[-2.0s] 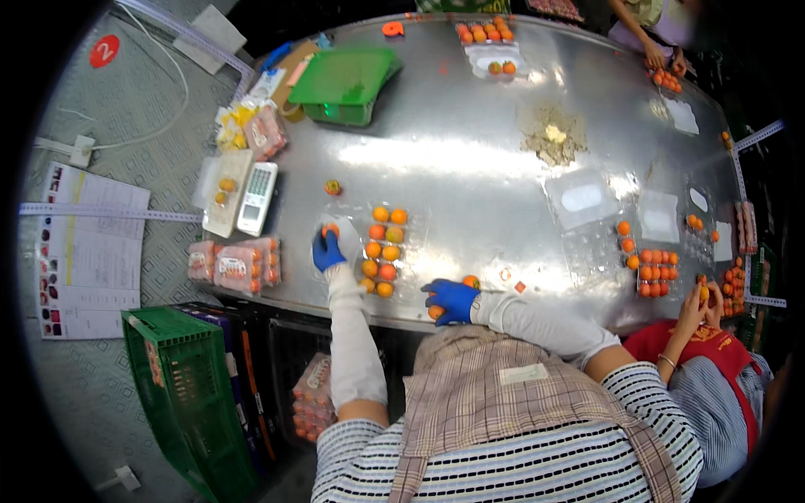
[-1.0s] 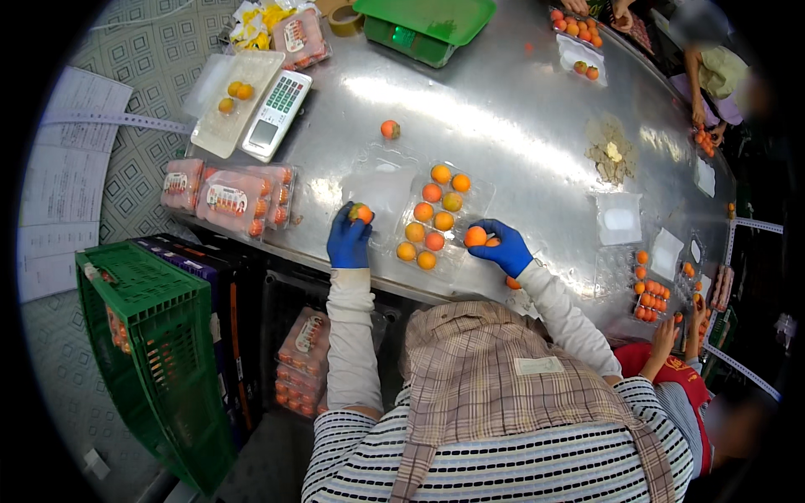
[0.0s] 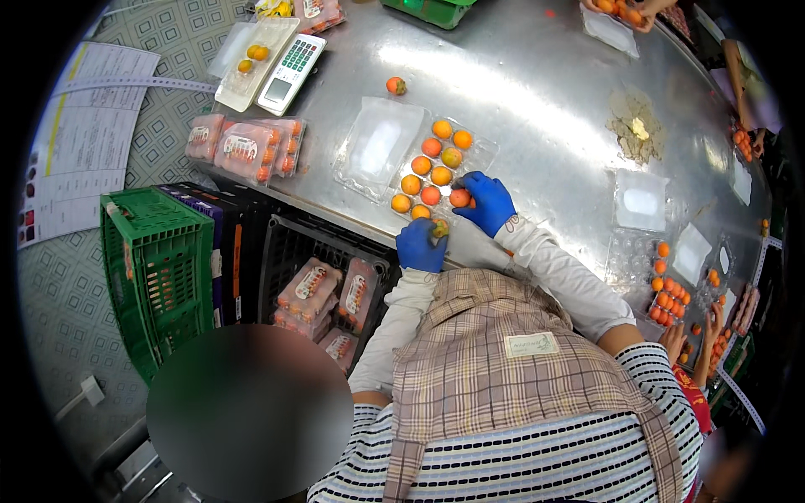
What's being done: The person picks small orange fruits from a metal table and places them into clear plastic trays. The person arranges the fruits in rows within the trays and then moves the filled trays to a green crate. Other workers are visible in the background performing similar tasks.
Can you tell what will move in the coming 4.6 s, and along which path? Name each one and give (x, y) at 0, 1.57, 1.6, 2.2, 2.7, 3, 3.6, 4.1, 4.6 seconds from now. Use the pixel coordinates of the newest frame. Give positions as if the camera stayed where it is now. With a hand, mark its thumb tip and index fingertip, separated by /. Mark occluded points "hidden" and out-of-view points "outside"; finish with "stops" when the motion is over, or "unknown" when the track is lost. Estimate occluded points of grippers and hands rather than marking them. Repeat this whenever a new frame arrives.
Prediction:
small orange fruit: (439, 229) (443, 226) (442, 226) (408, 235) stops
small red-orange fruit: (459, 197) (418, 218) stops
small orange fruit: (472, 202) (502, 192) (500, 191) (474, 180) (463, 193) (460, 185) (429, 198) stops
small orange fruit: (512, 247) (512, 247) (512, 247) (512, 247) (512, 247) (512, 247) (515, 240) (501, 229) (449, 175)
left hand: (443, 236)/(433, 223) (444, 232)/(437, 215) (445, 230)/(438, 214) (431, 217)/(427, 205) (371, 209)/(361, 201) (371, 193)/(368, 190) (344, 206)/(330, 202) (320, 220)/(310, 211) (278, 302)/(274, 297)
right hand: (457, 209)/(459, 188) (503, 189)/(492, 177) (500, 194)/(491, 179) (471, 191)/(472, 166) (469, 205)/(473, 185) (460, 196)/(464, 180) (501, 242)/(503, 215) (503, 241)/(499, 214) (451, 179)/(452, 158)

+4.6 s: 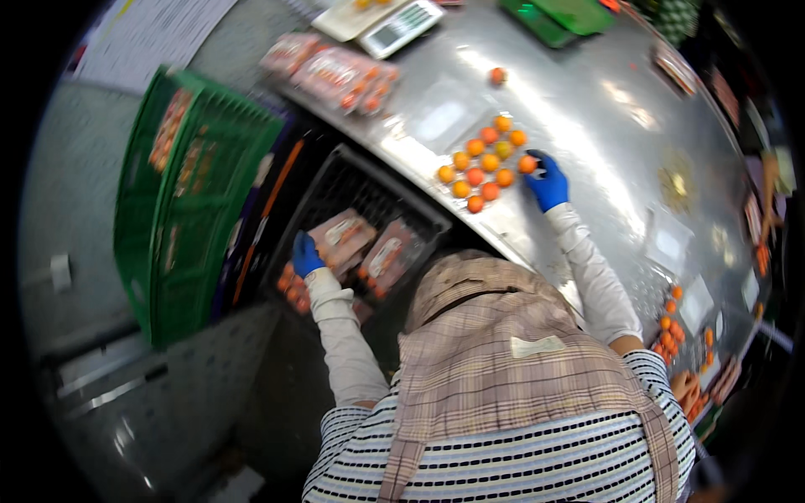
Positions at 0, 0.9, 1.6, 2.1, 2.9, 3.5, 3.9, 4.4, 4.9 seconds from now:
clear plastic clamshell tray: (390, 258) (402, 251) (364, 233) (474, 174) (600, 225) (591, 236) (637, 250) (622, 217) (622, 217)
small red-orange fruit: hidden hidden hidden hidden hidden hidden (618, 197) (618, 197) (594, 191)
left hand: (303, 238)/(300, 233) (380, 269)/(389, 268) (354, 276)/(359, 254) (443, 220)/(453, 185) (585, 218)/(578, 226) (552, 216)/(545, 221) (539, 224)/(527, 233) (540, 241)/(533, 256) (544, 216)/(547, 217)
right hand: (525, 170)/(531, 153) (536, 202)/(542, 182) (450, 223)/(445, 202) (518, 208)/(510, 194) (611, 221)/(611, 223) (590, 224)/(590, 224) (649, 232)/(649, 235) (581, 201)/(581, 186) (577, 194)/(575, 188)

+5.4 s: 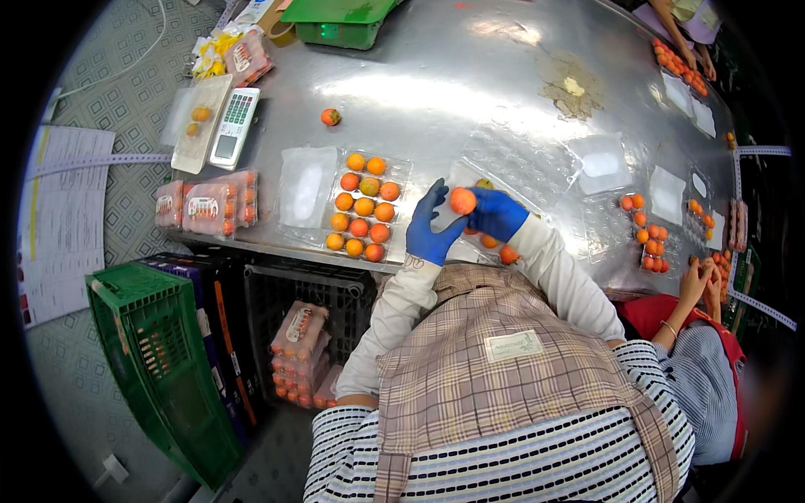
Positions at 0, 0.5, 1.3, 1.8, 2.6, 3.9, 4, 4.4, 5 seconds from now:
clear plastic clamshell tray: (357, 206) (357, 206) (357, 206) (357, 206) (357, 206) (360, 182) (362, 185) (359, 176) (362, 173)
small red-orange fruit: (463, 201) (460, 212) (453, 210) (394, 166) (417, 197) hidden hidden hidden hidden
left hand: (460, 218)/(440, 182) (469, 226)/(452, 196) (461, 227)/(445, 197) (284, 266)/(284, 258) (288, 196)/(294, 191) (322, 226)/(322, 217) (329, 229)/(329, 221) (347, 233)/(336, 221) (355, 224)/(351, 220)
right hand: (473, 197)/(456, 195) (487, 200)/(464, 201) (472, 200)/(462, 184) (396, 177)/(392, 160) (406, 150)/(406, 139) (408, 171)/(408, 158) (412, 173)/(410, 168) (411, 163)/(410, 159) (400, 172)/(399, 179)

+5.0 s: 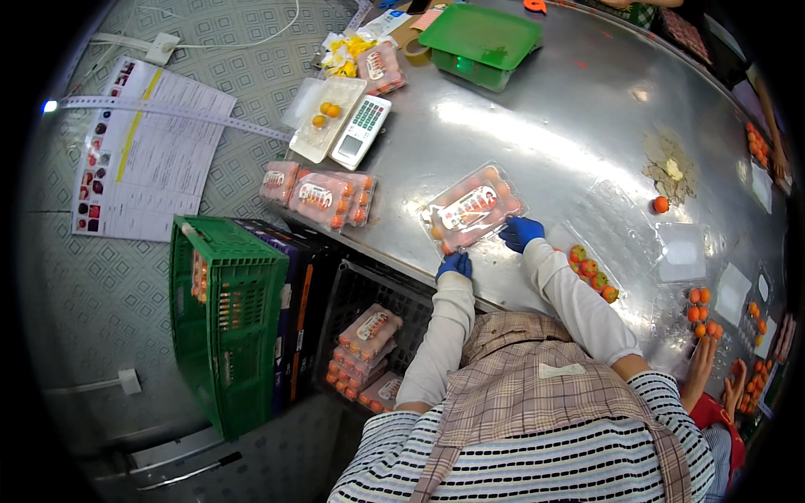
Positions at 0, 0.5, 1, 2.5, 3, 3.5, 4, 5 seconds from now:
clear plastic clamshell tray: (473, 209) (472, 204) (484, 230) (468, 274) (452, 285) (410, 290) (178, 347) hidden
left hand: (455, 253)/(452, 248) (455, 238)/(451, 238) (425, 238)/(449, 233) (436, 311)/(425, 295) (459, 317)/(441, 286) (418, 298)/(409, 283) (182, 369)/(166, 367) (225, 346)/(227, 342)
right hand: (506, 216)/(503, 222) (507, 216)/(503, 217) (523, 252)/(519, 254) (514, 251)/(514, 256) (511, 269)/(517, 272) (504, 254)/(505, 271) (456, 275)/(448, 282) (589, 266)/(577, 263)

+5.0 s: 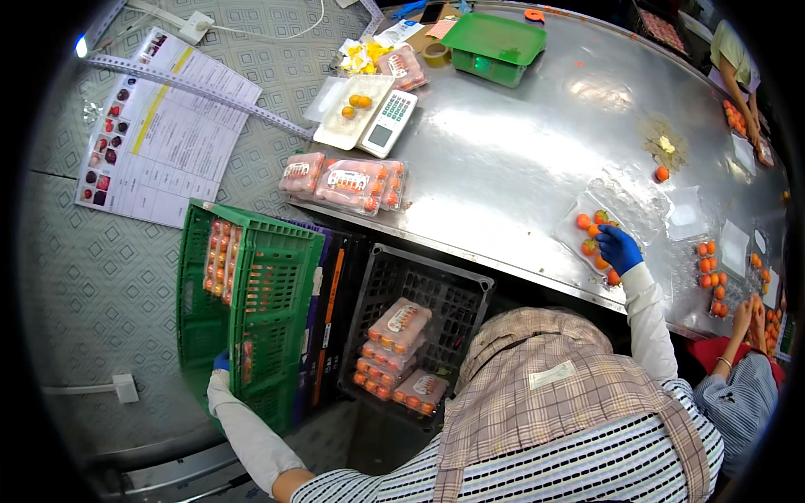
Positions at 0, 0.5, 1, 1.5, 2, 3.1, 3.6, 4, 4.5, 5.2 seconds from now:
clear plastic clamshell tray: (631, 206) (631, 206) (631, 206) (631, 206) (631, 206) (631, 206) (622, 215) (613, 223) (602, 233) (595, 223)
orange fruit with green calyx: (662, 174) (662, 174) (662, 174) (662, 174) (662, 174) (653, 180) (647, 191) (648, 216) (630, 246) (698, 276)
white pad with orange fruits: (596, 240) (596, 240) (596, 240) (596, 240) (596, 240) (596, 240) (596, 240) (592, 234) (552, 200) (573, 182)
left hand: (236, 352)/(238, 349) (231, 352)/(230, 349) (236, 356)/(230, 353) (203, 325)/(194, 314) (628, 393)/(654, 382) (540, 251)/(541, 252) (534, 233)/(531, 236) (539, 256)/(530, 247) (489, 185)/(490, 190) (581, 266)/(593, 233)
right hand: (610, 227)/(599, 227) (624, 221)/(614, 221) (619, 228)/(608, 226) (663, 216)/(657, 211) (660, 182)/(663, 172) (656, 190)/(652, 169) (646, 204)/(649, 178) (645, 220)/(648, 202) (630, 226)/(619, 231) (693, 275)/(703, 270)

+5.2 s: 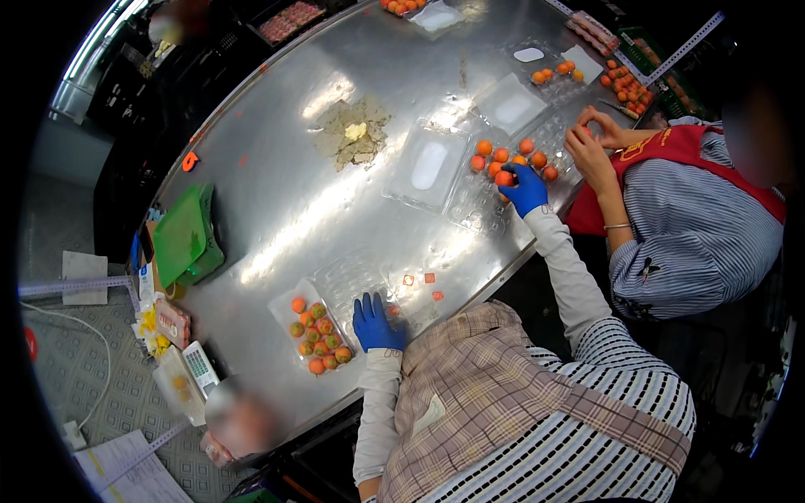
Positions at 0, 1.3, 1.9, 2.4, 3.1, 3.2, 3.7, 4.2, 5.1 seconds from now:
orange fruit with green calyx: (317, 311) (317, 311) (317, 311) (317, 311) (350, 314) (351, 315) (357, 318) (378, 336) (370, 346)
left hand: (402, 321)/(377, 295) (395, 342)/(402, 321) (393, 339)/(401, 323) (330, 355)/(318, 345) (347, 323)/(360, 300) (352, 325)/(357, 302) (360, 329)/(359, 305) (375, 338)/(377, 331) (365, 347)/(365, 344)
right hand: (499, 187)/(503, 169) (497, 185)/(494, 171) (506, 181)/(501, 168) (348, 280)/(337, 270) (367, 320)/(346, 295) (374, 315)/(354, 291) (377, 310)/(360, 292) (380, 348)/(369, 333) (370, 353)/(360, 350)

